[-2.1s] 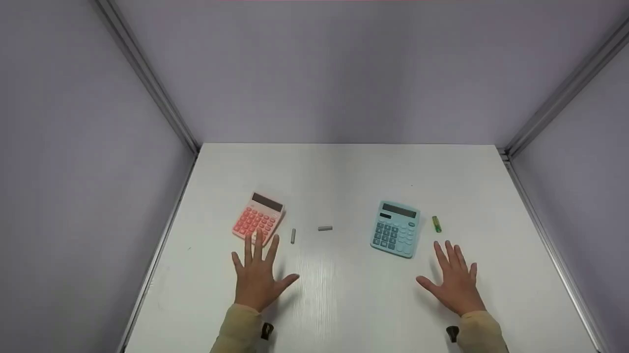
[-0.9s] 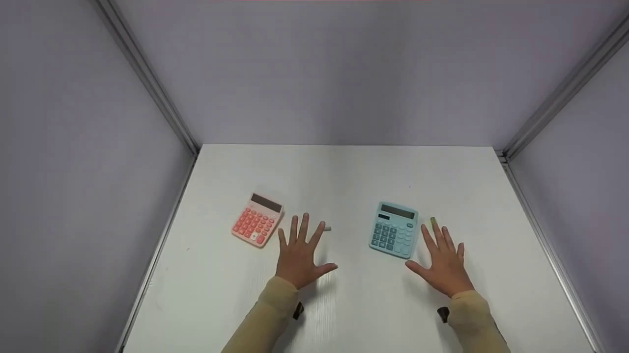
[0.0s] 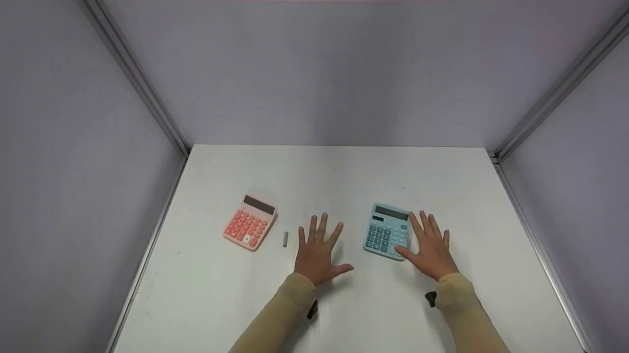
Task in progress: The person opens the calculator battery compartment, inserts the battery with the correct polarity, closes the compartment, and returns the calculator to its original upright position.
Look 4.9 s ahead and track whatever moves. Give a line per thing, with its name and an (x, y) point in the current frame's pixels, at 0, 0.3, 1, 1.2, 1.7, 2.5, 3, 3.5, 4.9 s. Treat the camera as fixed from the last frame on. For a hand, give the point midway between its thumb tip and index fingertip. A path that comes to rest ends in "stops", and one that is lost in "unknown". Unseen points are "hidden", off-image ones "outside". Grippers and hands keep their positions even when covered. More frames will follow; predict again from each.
light blue calculator: (387, 231) (387, 231) (387, 231) (387, 231) (387, 231) (387, 231) (387, 231) (385, 232) (374, 244)

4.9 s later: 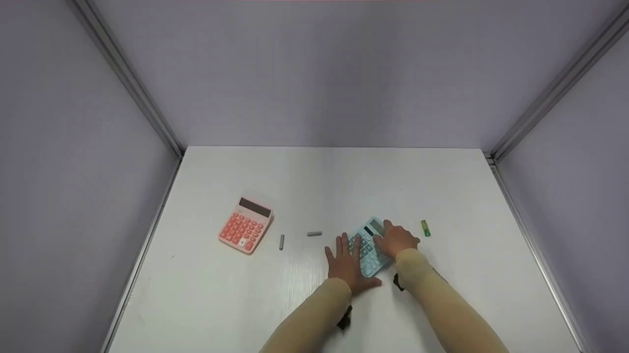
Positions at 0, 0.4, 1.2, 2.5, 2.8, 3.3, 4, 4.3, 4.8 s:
left hand: (368, 259) (365, 259) (366, 261) (365, 261) (365, 261) (365, 252) (342, 232) (346, 239) (352, 247)

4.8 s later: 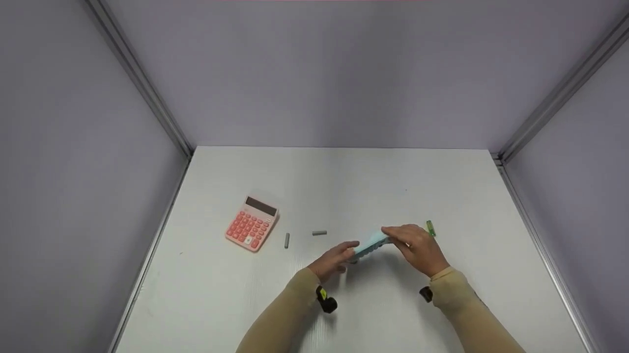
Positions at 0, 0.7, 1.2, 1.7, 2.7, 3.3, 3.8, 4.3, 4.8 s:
light blue calculator: (374, 243) (371, 246) (371, 253) (372, 259) (370, 259) stops
light blue battery cover: hidden hidden (384, 245) (385, 252) (385, 254) (384, 258) stops
left hand: (356, 246) (354, 248) (361, 258) (362, 260) (361, 263) (361, 267) unknown
right hand: (385, 237) (381, 243) (378, 249) (377, 256) (375, 260) (376, 262) (375, 266) (380, 264) unknown

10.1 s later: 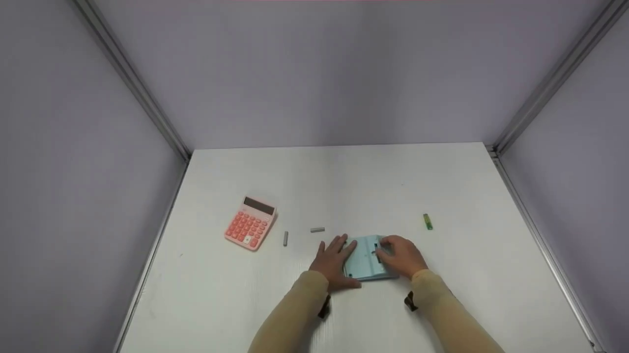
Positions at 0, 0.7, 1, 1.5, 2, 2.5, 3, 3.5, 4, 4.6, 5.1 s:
light blue battery cover: (380, 251) (383, 253) (385, 252) (402, 262) (419, 271) (420, 270) (414, 267) (406, 245) (392, 223) (387, 213) (386, 210)
right hand: (377, 247) (385, 245) (386, 246) (394, 250) (418, 254) (422, 267) (421, 267) (414, 243) (399, 222) (393, 211) (392, 208)

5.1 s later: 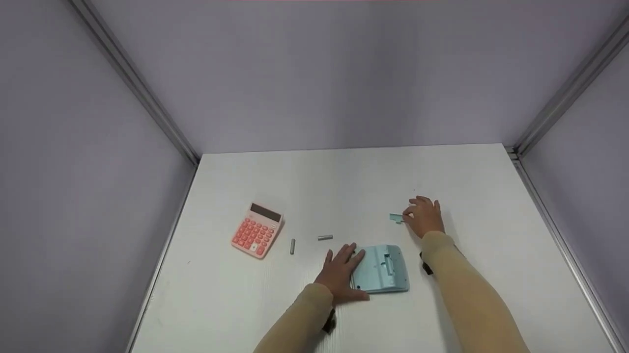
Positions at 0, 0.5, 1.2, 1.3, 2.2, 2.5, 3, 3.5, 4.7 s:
right hand: (403, 215) (404, 214) (419, 236) (422, 239) (436, 235) (438, 235) (440, 238) (444, 235) (438, 232)

